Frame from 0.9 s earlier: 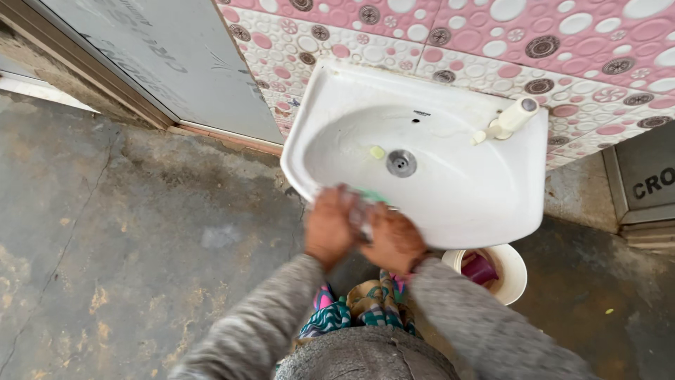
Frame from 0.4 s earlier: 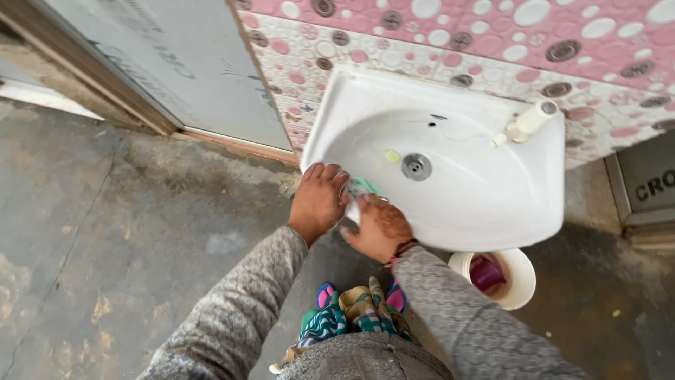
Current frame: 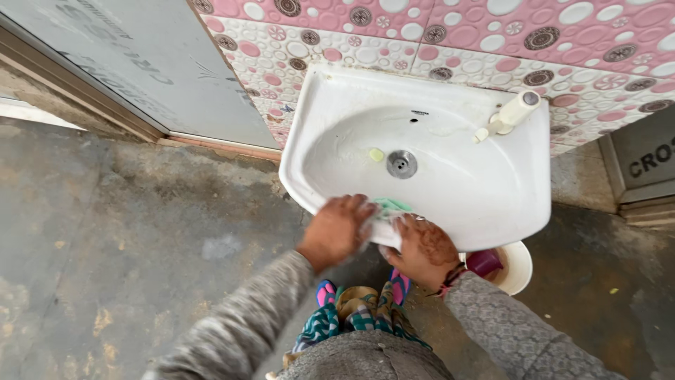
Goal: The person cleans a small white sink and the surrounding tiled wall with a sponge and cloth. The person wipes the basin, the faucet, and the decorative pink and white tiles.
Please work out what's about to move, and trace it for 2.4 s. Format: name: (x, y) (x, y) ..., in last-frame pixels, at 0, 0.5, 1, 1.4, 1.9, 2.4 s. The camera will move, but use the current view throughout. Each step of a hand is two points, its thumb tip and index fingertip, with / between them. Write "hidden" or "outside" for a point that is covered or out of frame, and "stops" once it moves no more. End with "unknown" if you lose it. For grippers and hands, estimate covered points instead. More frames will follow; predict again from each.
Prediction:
green scrub sponge: (392, 207) (402, 208) (359, 191) (423, 206) (478, 198) (444, 203)
left hand: (369, 226)/(370, 208) (389, 220)/(383, 204) (352, 193)/(343, 188) (414, 222)/(399, 211) (481, 239)/(458, 213) (414, 218)/(414, 212)
right hand: (383, 249)/(398, 223) (386, 255)/(401, 226) (342, 240)/(361, 198) (408, 261)/(416, 208) (479, 255)/(481, 206) (443, 249)/(449, 212)

